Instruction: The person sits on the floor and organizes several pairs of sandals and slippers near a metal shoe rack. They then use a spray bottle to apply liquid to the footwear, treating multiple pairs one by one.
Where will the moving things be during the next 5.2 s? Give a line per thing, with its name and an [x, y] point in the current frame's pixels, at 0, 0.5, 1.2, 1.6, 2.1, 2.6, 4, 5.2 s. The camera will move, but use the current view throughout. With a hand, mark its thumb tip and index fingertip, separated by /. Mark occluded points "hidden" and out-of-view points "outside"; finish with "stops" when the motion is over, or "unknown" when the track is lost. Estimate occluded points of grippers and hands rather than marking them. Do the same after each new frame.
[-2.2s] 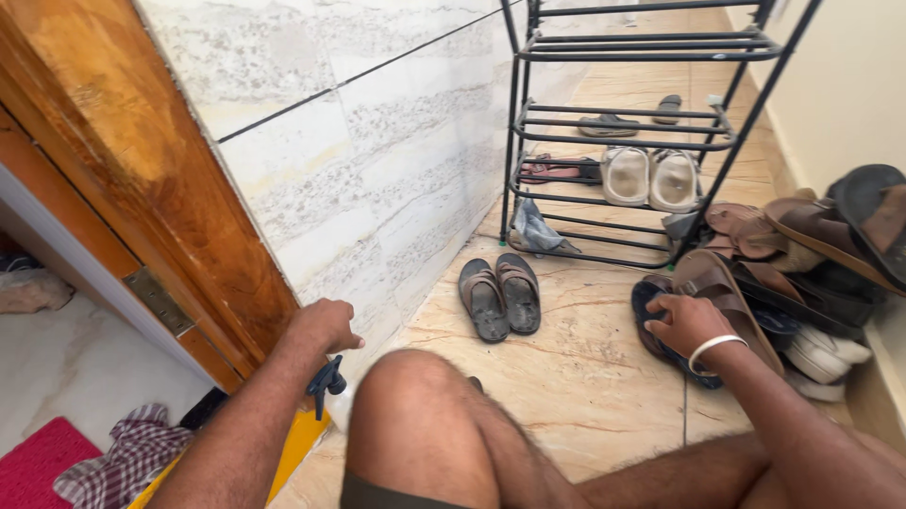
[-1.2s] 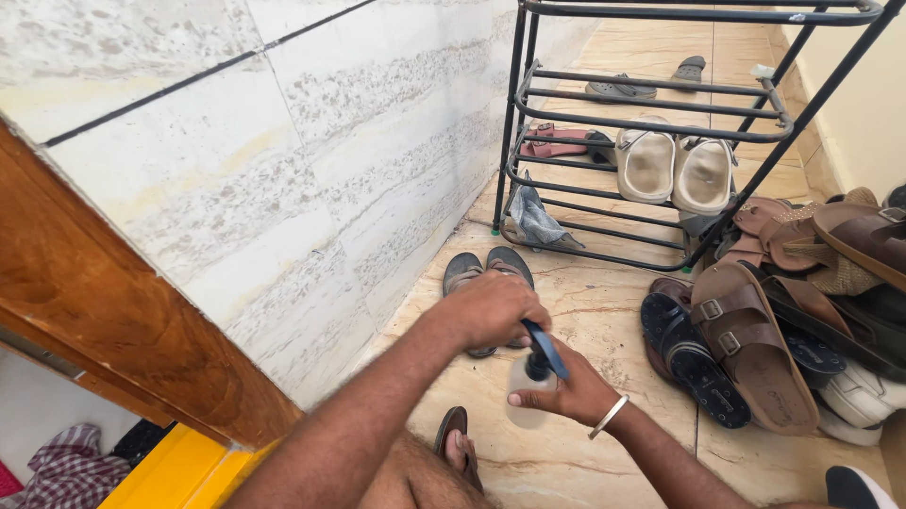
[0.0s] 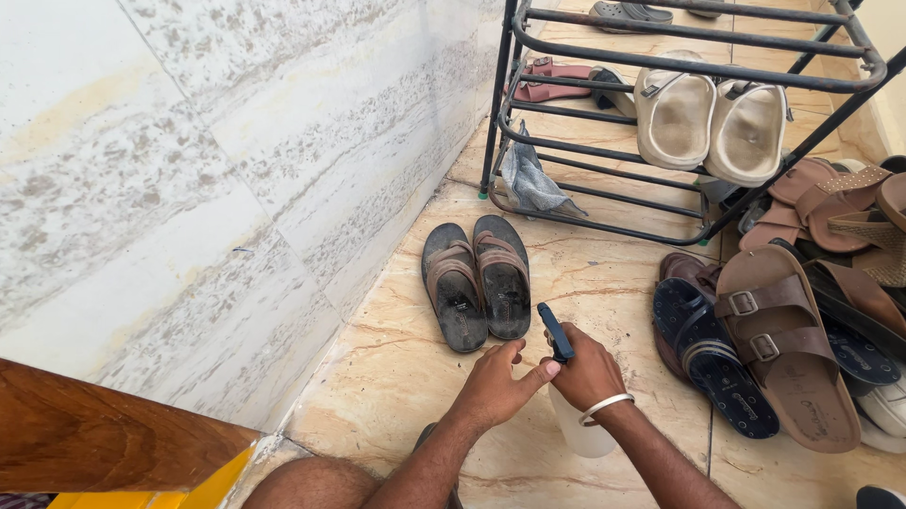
translucent spray bottle with blue trigger: [578, 403] [560, 418] [553, 426] [584, 439] [556, 430] [587, 442] [591, 437] [573, 458]
left hand: [557, 366]/[516, 343] [517, 323]/[534, 339] [523, 326]/[514, 356] [491, 319]/[508, 346] [527, 335]/[515, 359] [499, 323]/[511, 361] [497, 329]/[500, 357] [448, 328]/[433, 310]
right hand: [547, 364]/[555, 345] [536, 380]/[543, 358] [529, 402]/[534, 364] [551, 393]/[556, 374] [535, 408]/[538, 365] [552, 393]/[556, 374] [561, 387]/[566, 371] [539, 413]/[542, 392]

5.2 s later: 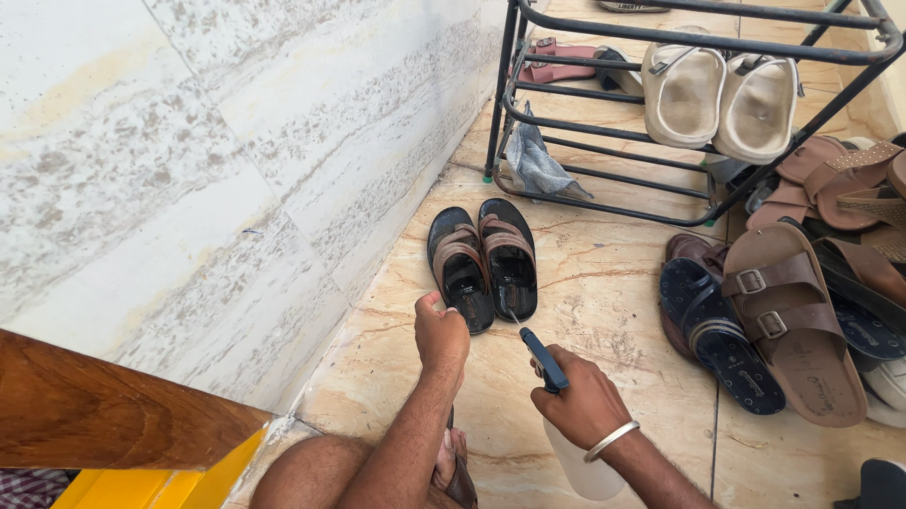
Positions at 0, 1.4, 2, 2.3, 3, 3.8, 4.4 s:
translucent spray bottle with blue trigger: [576, 438] [606, 442] [607, 419] [613, 421] [572, 442] [556, 399] [538, 351]
left hand: [451, 314]/[437, 296] [447, 307]/[440, 292] [464, 303]/[453, 291] [472, 301]/[461, 290] [527, 318]/[517, 337] [490, 297]/[499, 306] [467, 303]/[464, 300]
right hand: [543, 395]/[546, 375] [565, 389]/[570, 378] [575, 367]/[578, 354] [580, 365]/[579, 353] [535, 394]/[535, 351] [515, 351]/[513, 331] [491, 309]/[497, 298]

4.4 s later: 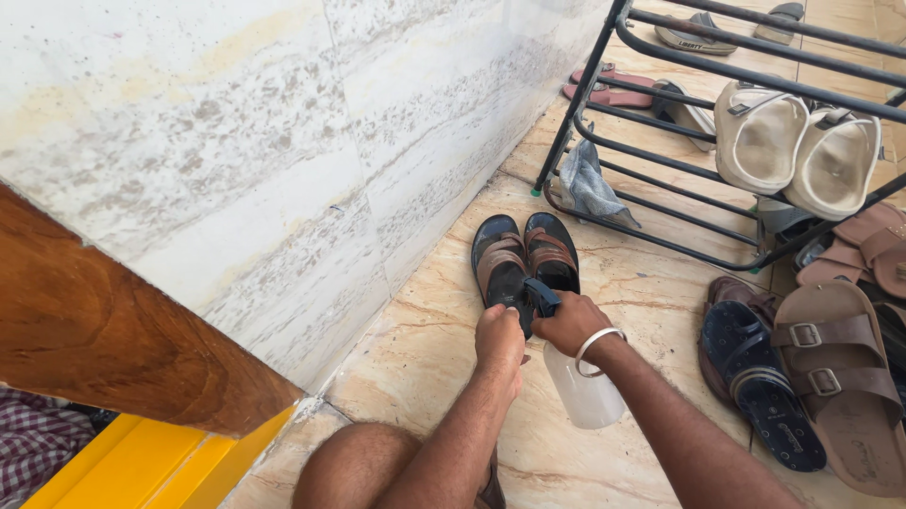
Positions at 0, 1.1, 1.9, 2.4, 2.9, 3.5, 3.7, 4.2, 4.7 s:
translucent spray bottle with blue trigger: [578, 372] [554, 378] [533, 411] [577, 439] [525, 413] [490, 387] [483, 391] [479, 391] [472, 395]
left hand: [512, 312]/[504, 308] [546, 291]/[537, 299] [557, 330]/[543, 344] [619, 404]/[590, 387] [541, 328]/[526, 339] [495, 305]/[487, 316] [492, 312]/[484, 328] [487, 304]/[475, 322] [487, 310]/[472, 330]
right hand: [537, 323]/[542, 312] [548, 354]/[550, 310] [642, 381]/[641, 374] [610, 347]/[609, 374] [629, 358]/[602, 363] [642, 353]/[615, 359] stops

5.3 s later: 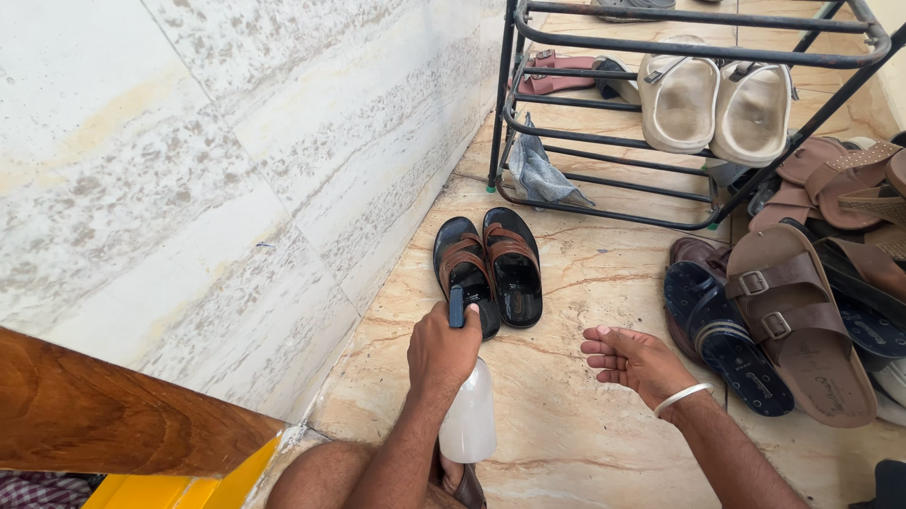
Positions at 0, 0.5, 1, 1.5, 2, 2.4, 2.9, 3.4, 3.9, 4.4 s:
translucent spray bottle with blue trigger: [466, 400] [503, 431] [510, 441] [483, 410] [483, 407] [490, 433] [480, 413] [453, 392] [412, 363] [407, 357]
black sandal with brown straps: [463, 269] [463, 269] [463, 269] [463, 269] [463, 269] [463, 269] [463, 269] [463, 269] [463, 269] [422, 251]
black sandal with brown straps: [512, 266] [512, 266] [512, 266] [512, 266] [512, 266] [512, 266] [512, 266] [512, 266] [512, 266] [476, 259]
left hand: [472, 310]/[464, 331] [532, 339]/[517, 355] [531, 357]/[513, 368] [481, 326]/[471, 343] [499, 323]/[492, 337] [520, 345]/[507, 363] [495, 324]/[484, 337] [457, 303]/[448, 319] [424, 279]/[409, 287] [419, 273]/[408, 283]
right hand: [604, 328]/[586, 338] [605, 328]/[588, 336] [599, 331]/[585, 337] [598, 335]/[587, 344] [594, 338]/[586, 347] [595, 338]/[588, 346] [593, 345]/[590, 347] [593, 356]/[598, 350] [560, 332]/[579, 305] [499, 323]/[508, 292]

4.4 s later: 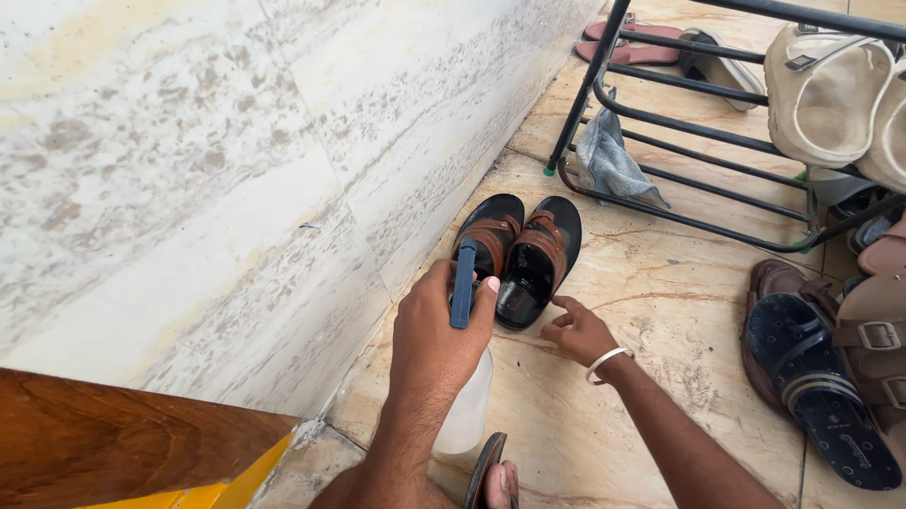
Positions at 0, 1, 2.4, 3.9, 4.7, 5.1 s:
translucent spray bottle with blue trigger: [464, 382] [474, 393] [514, 397] [560, 487] [558, 489] [564, 478]
brown double-buckle sandal: [878, 353] [878, 353] outside [600, 289] stops
left hand: [492, 281]/[471, 289] [513, 303]/[489, 308] [546, 321]/[532, 309] [609, 390]/[579, 416] [604, 393]/[579, 415] [610, 378]/[585, 401]
right hand: [545, 333]/[555, 298] [613, 336]/[607, 307] outside [778, 337]/[771, 325] [781, 343]/[772, 334] [777, 344]/[765, 335]

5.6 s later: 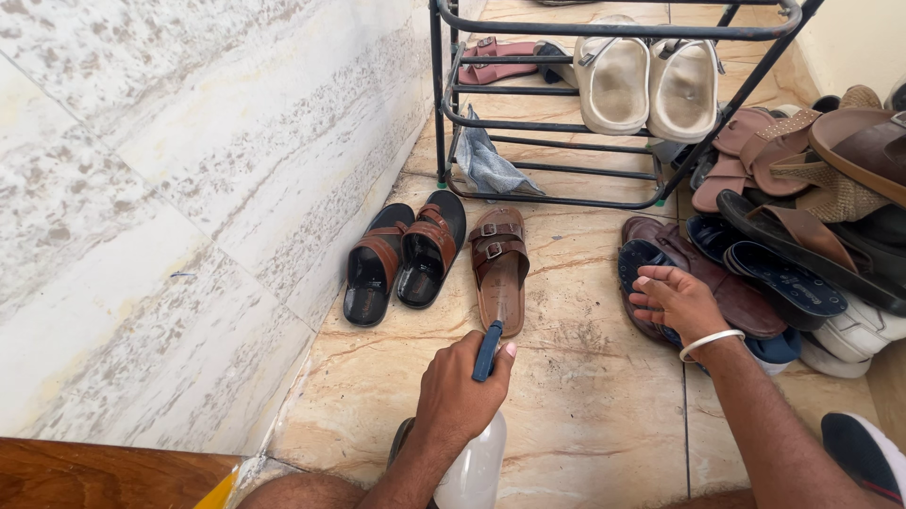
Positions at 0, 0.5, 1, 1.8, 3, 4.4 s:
translucent spray bottle with blue trigger: [473, 445] [478, 445] [469, 442] [491, 424] [483, 426] [475, 416]
black flip-flop with wide brown strap: outside outside outside outside outside [792, 275]
left hand: [510, 349]/[496, 374] [513, 349]/[499, 373] [499, 343]/[484, 370] [536, 355]/[514, 369] [514, 342]/[495, 368] [505, 329]/[487, 360]
right hand: [643, 278]/[639, 272] [650, 278]/[649, 272] [797, 262]/[800, 256] [838, 248]/[862, 236] outside unknown

